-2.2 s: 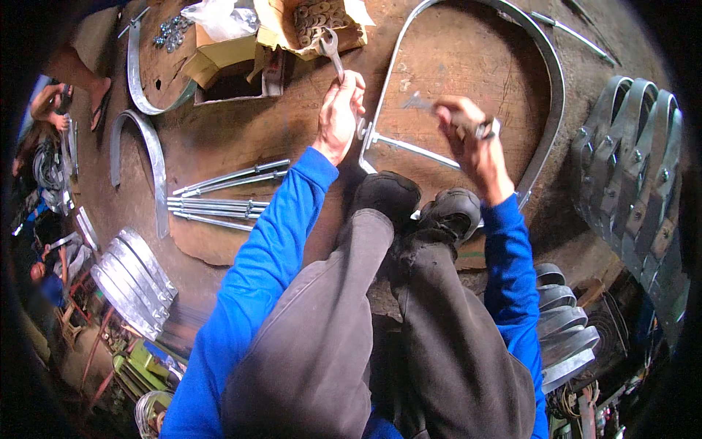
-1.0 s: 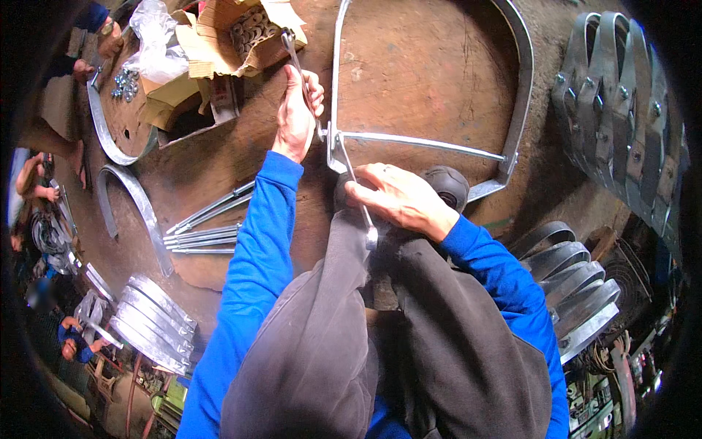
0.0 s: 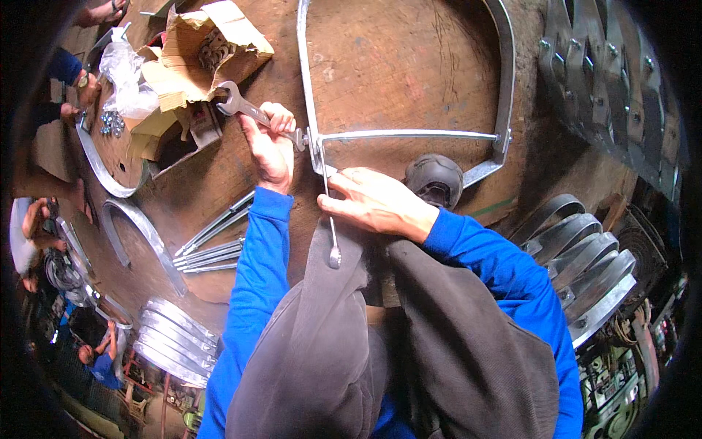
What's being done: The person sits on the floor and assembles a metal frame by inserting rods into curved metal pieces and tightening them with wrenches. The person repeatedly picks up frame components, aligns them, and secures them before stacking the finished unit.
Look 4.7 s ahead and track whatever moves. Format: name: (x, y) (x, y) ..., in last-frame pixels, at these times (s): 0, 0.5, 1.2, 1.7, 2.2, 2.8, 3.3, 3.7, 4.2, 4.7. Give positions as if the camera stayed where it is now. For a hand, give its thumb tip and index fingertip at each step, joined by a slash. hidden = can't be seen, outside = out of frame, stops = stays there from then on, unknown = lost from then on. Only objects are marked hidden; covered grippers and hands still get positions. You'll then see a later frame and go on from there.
double open-ended wrench: (261, 116) (281, 122) (278, 128) (286, 123) (280, 122) (277, 128) (269, 123) (347, 65) (497, 83) (483, 82)
combination wrench with ring end: (328, 202) (327, 178) (358, 154) (322, 206) (316, 200) (304, 89) (325, 63) (554, 142) (538, 177) (516, 185)
left hand: (235, 108)/(268, 124) (260, 116)/(289, 135) (260, 124)/(288, 141) (268, 114)/(291, 139) (260, 113)/(287, 137) (267, 115)/(286, 138) (273, 115)/(279, 137) (309, 23)/(340, 57) (503, 70)/(504, 86) (485, 71)/(488, 91)
right hand: (340, 213)/(325, 202) (328, 184)/(322, 168) (344, 157)/(342, 147) (336, 213)/(324, 205) (326, 215)/(316, 199) (303, 101)/(311, 93) (319, 67)/(326, 69) (562, 136)/(546, 126) (545, 180)/(533, 170) (511, 192)/(510, 185)

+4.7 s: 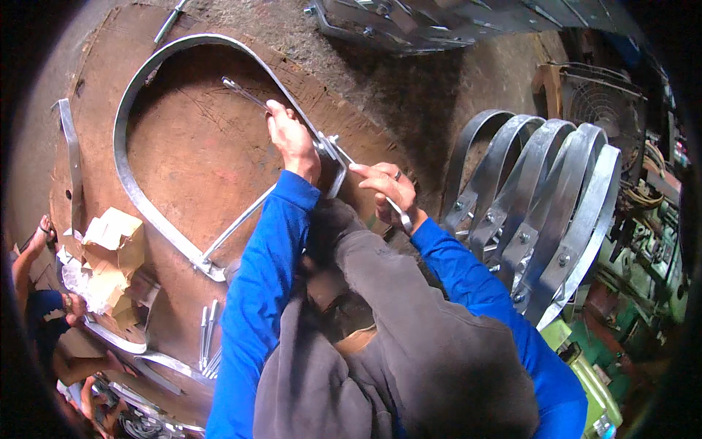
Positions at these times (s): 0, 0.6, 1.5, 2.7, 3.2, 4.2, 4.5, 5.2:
double open-ended wrench: (274, 112) (321, 168) (362, 178) (370, 182) (365, 180) (339, 192) (176, 258) (190, 308)
combination wrench with ring end: (371, 178) (368, 131) (342, 106) (315, 83) (304, 73) (317, 63) (336, 58) (293, 92)
left hand: (267, 102)/(287, 113) (336, 160)/(329, 151) (359, 183)/(352, 174) (370, 183)/(359, 179) (383, 191)/(377, 176) (386, 211)/(365, 203) (170, 262)/(192, 254) (187, 328)/(197, 321)
right hand: (369, 190)/(364, 184) (361, 125)/(362, 119) (327, 95)/(328, 93) (295, 65)/(296, 61) (270, 40)/(283, 49) (294, 28)/(297, 22) outside/(319, 4) (249, 27)/(260, 43)

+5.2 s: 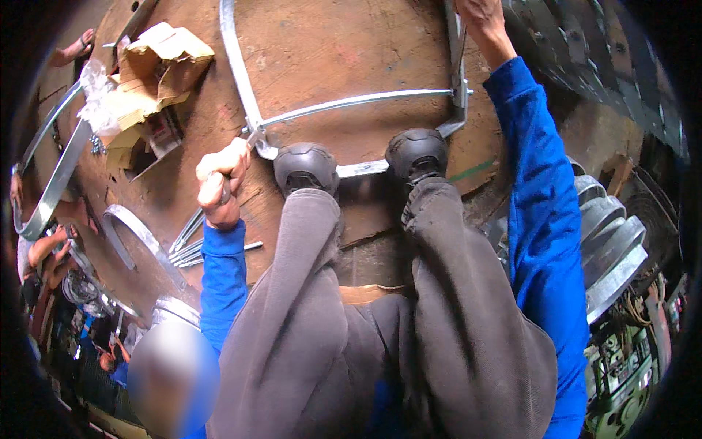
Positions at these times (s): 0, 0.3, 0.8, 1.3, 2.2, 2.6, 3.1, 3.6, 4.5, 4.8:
double open-ended wrench: (233, 161) (233, 157) (221, 84) (225, 79) (248, 43) (205, 54) (221, 68) (220, 65) (206, 96) (217, 87)
combination wrench with ring end: (465, 33) (468, 41) (487, 48) (488, 56) (502, 114) (525, 132) (531, 137) (516, 109) (513, 96) (512, 93)
left hand: (219, 182)/(226, 183) (213, 170)/(223, 176) (205, 55)/(211, 46) (199, 24)/(211, 16) outside outside (195, 13)/(214, 24) (200, 11)/(214, 23) (157, 61)/(181, 68) (179, 45)/(200, 61)
right hand: outside outside outside/(499, 8) outside/(496, 17) (514, 90)/(509, 124) (575, 119)/(556, 152) (576, 132)/(558, 161) (549, 82)/(539, 111) (542, 56)/(537, 88) (540, 51)/(529, 81)

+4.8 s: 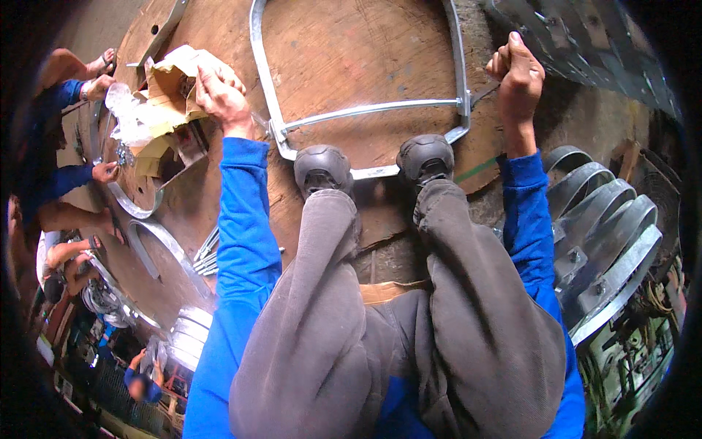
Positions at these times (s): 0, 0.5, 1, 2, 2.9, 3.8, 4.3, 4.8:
double open-ended wrench: (236, 103) (234, 113) (238, 131) (301, 24) stops
combination wrench with ring end: (500, 81) (492, 69) (459, 38) (351, 22) stops
curved metal frame with cross rod: (371, 108) (371, 108) (371, 108) (360, 104) hidden (580, 362) (579, 349) (577, 348)
left hand: (200, 66)/(220, 79) (202, 74)/(218, 93) (203, 108)/(219, 119) (317, 120)/(296, 121) unknown
right hand: (518, 37)/(513, 67) (509, 21)/(495, 38) outside (392, 97)/(409, 84) outside/(562, 416) (572, 346)/(571, 341) (582, 325)/(588, 320) (580, 323)/(586, 317)

